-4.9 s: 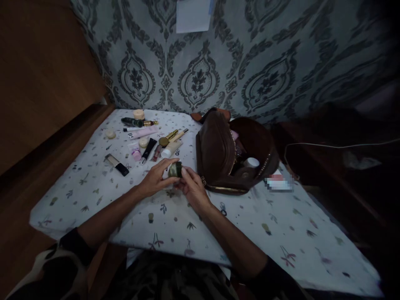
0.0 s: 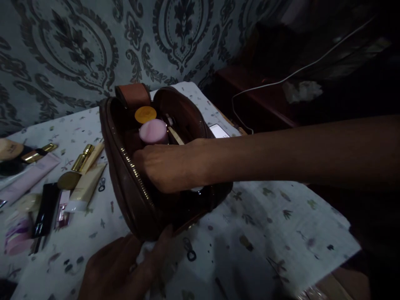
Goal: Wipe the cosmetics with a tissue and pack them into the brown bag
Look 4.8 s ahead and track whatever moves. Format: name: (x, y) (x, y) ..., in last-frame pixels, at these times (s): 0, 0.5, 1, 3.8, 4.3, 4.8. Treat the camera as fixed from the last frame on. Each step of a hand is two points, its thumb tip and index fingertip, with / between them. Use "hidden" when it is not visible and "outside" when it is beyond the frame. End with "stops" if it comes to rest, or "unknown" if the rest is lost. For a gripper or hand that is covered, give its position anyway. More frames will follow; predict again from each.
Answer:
left hand: (159, 285)/(165, 229) (159, 279)/(167, 230) (164, 285)/(169, 229) (162, 287)/(167, 232) (162, 276)/(172, 230) (150, 259)/(173, 231)

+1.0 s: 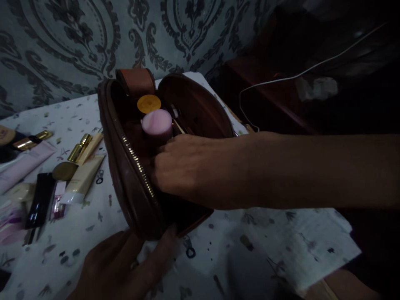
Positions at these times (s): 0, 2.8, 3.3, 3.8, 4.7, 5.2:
white tissue: hidden hidden hidden hidden (87, 275) outside
left hand: (165, 287)/(173, 230) (163, 290)/(172, 235) (162, 276)/(174, 229) (150, 259)/(177, 232) (60, 293)/(83, 253) outside

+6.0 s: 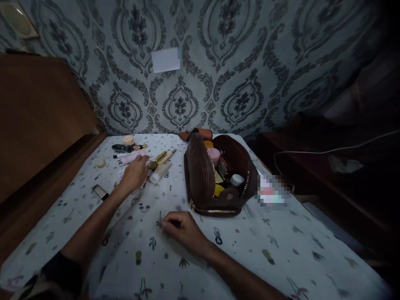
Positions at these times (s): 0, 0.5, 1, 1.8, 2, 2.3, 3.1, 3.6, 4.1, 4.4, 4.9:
white tissue: hidden hidden hidden (170, 203) (159, 223) (169, 205) (163, 222) (162, 221) (220, 222) (217, 231) (215, 236)
slim gold cosmetic tube: (160, 157) (161, 156) (163, 170) (169, 214) (165, 216) (174, 201) (175, 207) (179, 212) (270, 175) (250, 176) (225, 191)
left hand: (147, 165)/(149, 159) (164, 157)/(159, 155) unknown
right hand: (162, 223)/(162, 232) (163, 226)/(163, 233) (177, 201)/(169, 190) (170, 217)/(165, 218) (165, 225)/(167, 221) (171, 210)/(175, 214) (176, 210)/(175, 201) (193, 209)/(187, 202) (285, 171)/(284, 161) (257, 173)/(254, 163) (225, 191)/(224, 190)

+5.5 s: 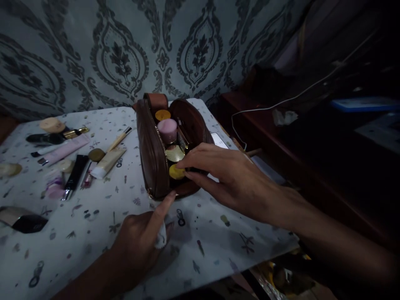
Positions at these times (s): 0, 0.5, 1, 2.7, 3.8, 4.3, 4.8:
white tissue: (161, 237) (123, 234) (106, 207) (82, 186) (97, 221) (87, 245) (132, 216)
gold and black bottle: (75, 133) (75, 133) (75, 133) hidden (121, 190) (130, 210) (157, 233)
left hand: (161, 225)/(173, 193) (128, 227)/(137, 206) (98, 223)/(101, 200) (85, 186)/(81, 173) (104, 222)/(106, 217) (99, 237)/(109, 245) (133, 222)/(140, 209)
right hand: (188, 170)/(178, 175) (162, 178)/(152, 179) (107, 231)/(99, 236) (89, 222)/(98, 184) (104, 221)/(103, 211) (112, 235)/(123, 223) (168, 236)/(164, 220)

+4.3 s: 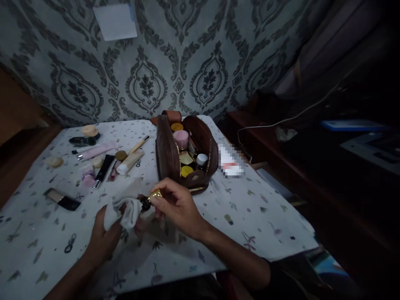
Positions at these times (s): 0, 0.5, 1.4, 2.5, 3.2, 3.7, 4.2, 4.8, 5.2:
white tissue: (123, 212) (153, 200) (117, 182) (109, 186) (112, 179) (113, 177) (125, 178) (115, 181) (117, 186)
gold and black bottle: (148, 201) (171, 213) (125, 192) (118, 199) (124, 196) (125, 192) (133, 194) (123, 195) (125, 193)
left hand: (132, 207)/(136, 218) (155, 203)/(158, 196) (115, 172)/(123, 184) (98, 169)/(119, 179) (115, 174)/(123, 186) (106, 173)/(131, 174) (129, 184)/(133, 169) (111, 172)/(123, 184) (114, 173)/(125, 170)
right hand: (149, 197)/(152, 196) (186, 200)/(182, 195) (122, 203)/(133, 201) (119, 207)/(123, 205) (119, 208)/(129, 200) (123, 200)/(126, 203) (128, 194)/(133, 197) (120, 206)/(129, 203) (123, 201)/(128, 203)

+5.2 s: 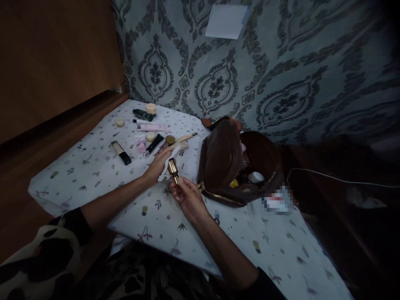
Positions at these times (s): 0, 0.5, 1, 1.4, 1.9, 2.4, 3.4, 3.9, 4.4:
white tissue: (169, 163) (175, 161) (165, 166) (170, 168) (175, 180) (171, 181) (241, 206) hidden hidden
gold and black bottle: (174, 171) (179, 176) (172, 171) (176, 169) (190, 166) (188, 171) (288, 174) (248, 186) hidden
left hand: (173, 151)/(178, 153) (184, 167)/(183, 157) (171, 149)/(174, 159) (174, 149)/(183, 160) (189, 173)/(191, 180) (184, 163)/(176, 179) (235, 205)/(248, 195) (229, 202)/(257, 187) (229, 204)/(253, 188)
right hand: (178, 177)/(175, 180) (182, 174)/(179, 178) (178, 178)/(176, 182) (178, 177)/(177, 179) (184, 174)/(183, 175) (181, 176)/(182, 173) (289, 187)/(297, 170) (299, 190)/(283, 195) unknown

